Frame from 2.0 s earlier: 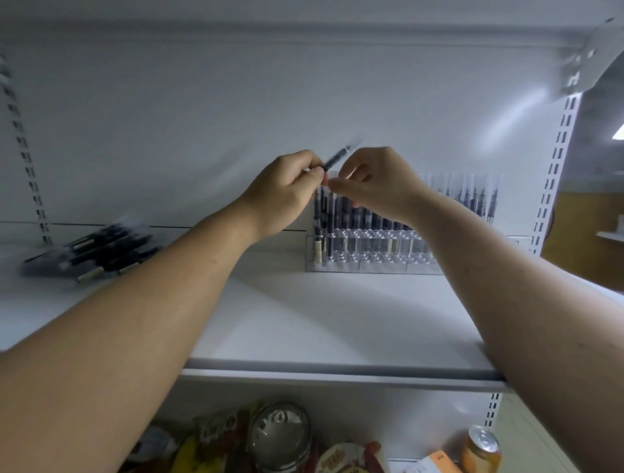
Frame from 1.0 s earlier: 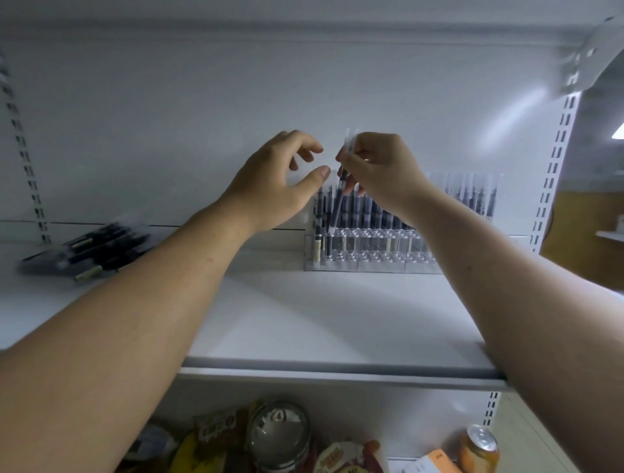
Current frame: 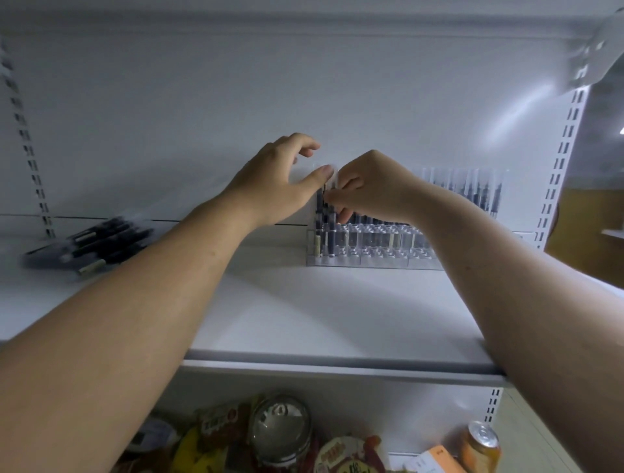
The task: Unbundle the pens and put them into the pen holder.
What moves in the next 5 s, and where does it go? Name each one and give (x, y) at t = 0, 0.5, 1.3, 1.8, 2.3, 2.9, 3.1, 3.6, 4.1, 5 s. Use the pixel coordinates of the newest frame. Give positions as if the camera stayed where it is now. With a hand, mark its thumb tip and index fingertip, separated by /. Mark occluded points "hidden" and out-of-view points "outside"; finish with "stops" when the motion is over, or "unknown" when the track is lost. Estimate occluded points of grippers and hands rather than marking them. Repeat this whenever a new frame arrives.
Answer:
black pen with clear cap: hidden hidden hidden hidden hidden (391, 137) (376, 145) (361, 178) (343, 206) (343, 214)
black pen with clear cap: hidden hidden hidden hidden hidden (378, 133) (367, 140) (356, 135) (343, 133) (354, 153)
black pen with clear cap: hidden hidden hidden hidden hidden (370, 129) (362, 134) (349, 124) (340, 119) (351, 141)
bunch of black pens: hidden hidden hidden (176, 242) (205, 151) (352, 143) (345, 145) (335, 133) (330, 129) (340, 145)
left hand: (328, 168)/(317, 147) (302, 157)/(294, 133) (160, 259)/(128, 254) (152, 254)/(159, 241) (199, 166)/(203, 184) (357, 164)/(356, 174) (349, 170)/(349, 180) (339, 151)/(345, 167) (328, 146)/(341, 163) (341, 163)/(354, 171)
right hand: (330, 195)/(345, 211) (312, 159)/(319, 138) (188, 219)/(193, 225) (207, 211)/(211, 219) (265, 133)/(264, 146) (410, 138)/(391, 146) (391, 125)/(375, 146) (368, 145)/(364, 167) (338, 190)/(349, 209) (377, 136)/(371, 147)

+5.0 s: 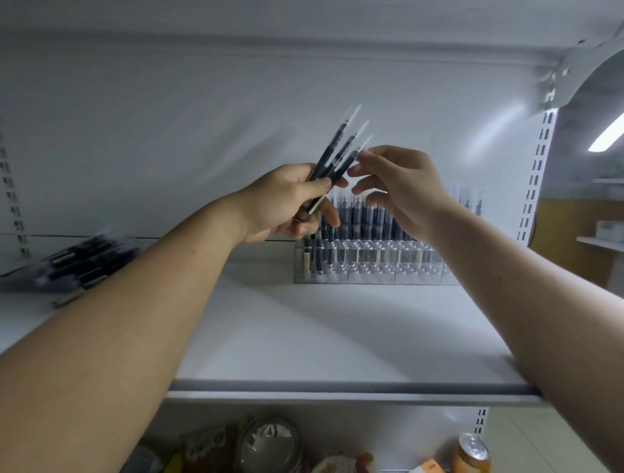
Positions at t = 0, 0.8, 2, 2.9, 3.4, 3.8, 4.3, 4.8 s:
black pen with clear cap: (340, 173) (382, 160) (334, 219) (333, 235) (331, 241) stops
black pen with clear cap: (336, 160) (324, 131) (332, 139) (346, 149) (344, 152) (379, 161) (339, 195) (333, 214)
bunch of black pens: (327, 164) (315, 131) (321, 136) (331, 147) (331, 146) (331, 141) (330, 132) (331, 144)
left hand: (328, 181)/(340, 189) (309, 156)/(321, 170) (313, 155)/(322, 174) (321, 165)/(327, 186) (321, 166)/(327, 186) (316, 162)/(327, 177) (310, 148)/(321, 164) (313, 158)/(324, 172)
right hand: (362, 156)/(356, 165) (414, 150)/(401, 152) (343, 193)/(343, 197) (336, 209)/(336, 214) (360, 149)/(353, 157) (390, 139)/(381, 143) (345, 178)/(344, 179) (334, 204)/(338, 207)

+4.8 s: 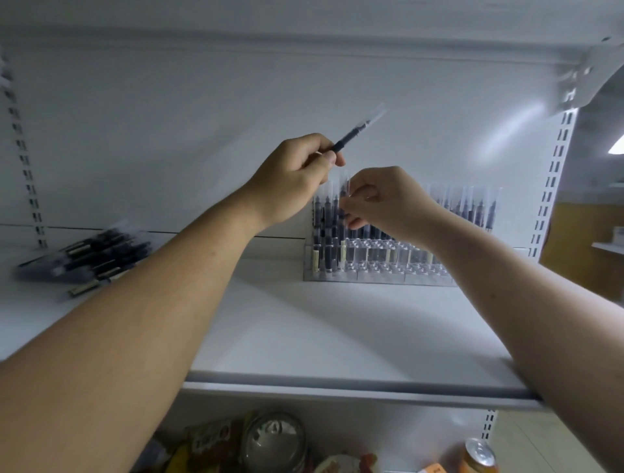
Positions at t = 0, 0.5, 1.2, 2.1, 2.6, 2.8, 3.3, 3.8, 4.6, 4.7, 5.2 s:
black pen with clear cap: (344, 213) (352, 227) hidden hidden hidden hidden hidden hidden hidden hidden hidden
bunch of black pens: (344, 141) (353, 154) (371, 186) (351, 219) (352, 226) hidden hidden hidden hidden hidden hidden
black pen with clear cap: hidden hidden hidden hidden hidden hidden hidden hidden (158, 209) (171, 187) (379, 112)
bunch of black pens: hidden hidden hidden hidden hidden hidden hidden (142, 261) (146, 203) (157, 185) (351, 123)
left hand: (325, 156)/(335, 169) (333, 165)/(342, 182) (340, 161)/(341, 157) (347, 175)/(343, 158) (322, 148)/(315, 144) (244, 191)/(229, 194) (112, 276)/(97, 274) (140, 263)/(121, 269) (145, 213)/(139, 227) (160, 195)/(164, 207) (352, 130)/(357, 142)
right hand: (345, 203)/(348, 205) (354, 167)/(355, 169) (380, 160)/(379, 174) (348, 208)/(356, 224) (354, 163)/(354, 162) (295, 172)/(286, 173) (169, 190)/(168, 200) (195, 214)/(194, 224) (208, 153)/(198, 165) (226, 135)/(217, 147) (401, 83)/(393, 108)

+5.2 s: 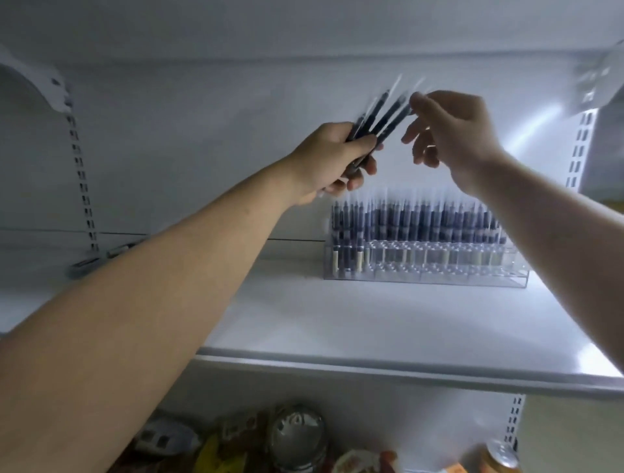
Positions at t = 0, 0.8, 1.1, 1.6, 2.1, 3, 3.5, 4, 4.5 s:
black pen with clear cap: (392, 127) (410, 188) (389, 207) (370, 227) (372, 241) stops
black pen with clear cap: (382, 121) (373, 155) (373, 150) (378, 153) (380, 159) (406, 170) (386, 204) (375, 223) (376, 235)
black pen with clear cap: (372, 117) (362, 151) (362, 147) (365, 151) (368, 155) (366, 156) (356, 146) (368, 150) (378, 162)
bunch of black pens: (368, 135) (355, 167) (355, 161) (358, 164) (359, 168) (355, 168) (346, 157) (354, 160) (362, 168)
left hand: (369, 141)/(373, 152) (358, 176)/(367, 182) (358, 173)/(369, 178) (359, 176)/(370, 182) (361, 179)/(370, 188) (358, 179)/(369, 187) (350, 169)/(363, 166) (353, 166)/(366, 180) (361, 175)/(373, 193)
right hand: (413, 97)/(406, 120) (420, 167)/(419, 174) (396, 187)/(403, 194) (371, 202)/(377, 202) (379, 210)/(386, 211) (423, 162)/(413, 166) (398, 187)/(395, 194) (380, 211)/(384, 223) (398, 183)/(393, 183)

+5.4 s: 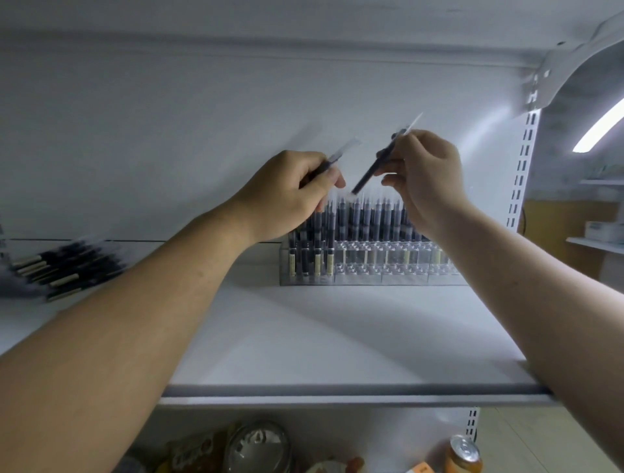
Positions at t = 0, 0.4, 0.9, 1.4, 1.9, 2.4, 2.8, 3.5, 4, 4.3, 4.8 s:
black pen with clear cap: (382, 159) (351, 202) (341, 226) (339, 237) hidden hidden hidden hidden hidden hidden hidden
bunch of black pens: (324, 168) (325, 175) (325, 181) (325, 173) (361, 176) (353, 205) (340, 228) (340, 235) hidden hidden hidden
left hand: (328, 171)/(332, 193) (332, 178)/(338, 197) (336, 183)/(341, 200) (337, 179)/(338, 203) (337, 172)/(330, 186) (338, 184)/(334, 165) (339, 184)/(334, 167) (325, 162)/(320, 146) (135, 240)/(118, 220) (128, 285)/(71, 279) (96, 288)/(77, 286)
right hand: (400, 147)/(387, 149) (362, 181)/(359, 174) (344, 208)/(341, 205) (355, 174)/(346, 166) (377, 151)/(368, 158) (364, 174)/(359, 179) (337, 194)/(337, 196) (351, 161)/(345, 154) (165, 208)/(159, 214) (154, 234)/(149, 243) (181, 232)/(179, 243)

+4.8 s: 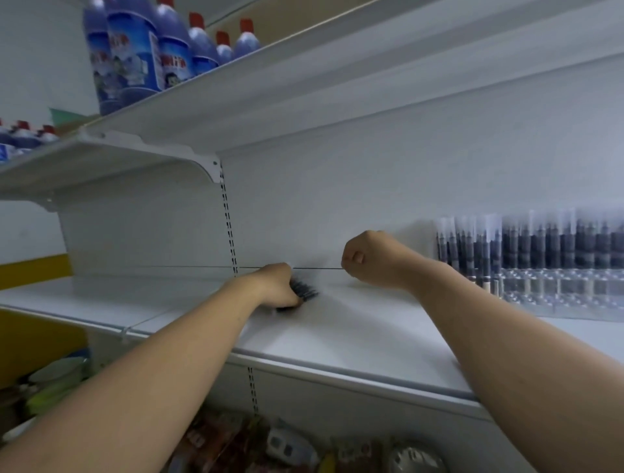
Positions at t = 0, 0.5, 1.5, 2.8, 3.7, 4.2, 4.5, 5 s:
bunch of black pens: (300, 292) (304, 295) (308, 284) (517, 194) (488, 207) stops
black pen with clear cap: hidden hidden hidden (532, 200) (533, 230) (515, 239) (499, 258) (498, 267)
left hand: (297, 303)/(287, 301) (295, 298)/(291, 297) (297, 290)/(292, 294) (520, 203)/(524, 207) (487, 215)/(495, 224) (485, 210)/(493, 218) (484, 209)/(490, 218) (483, 213)/(494, 226)
right hand: (352, 263)/(351, 272) (349, 263)/(345, 273) (345, 256)/(342, 268) (544, 174)/(541, 191) (556, 199)/(535, 199) (534, 211)/(515, 207) (500, 224)/(491, 198) (528, 207)/(513, 195)

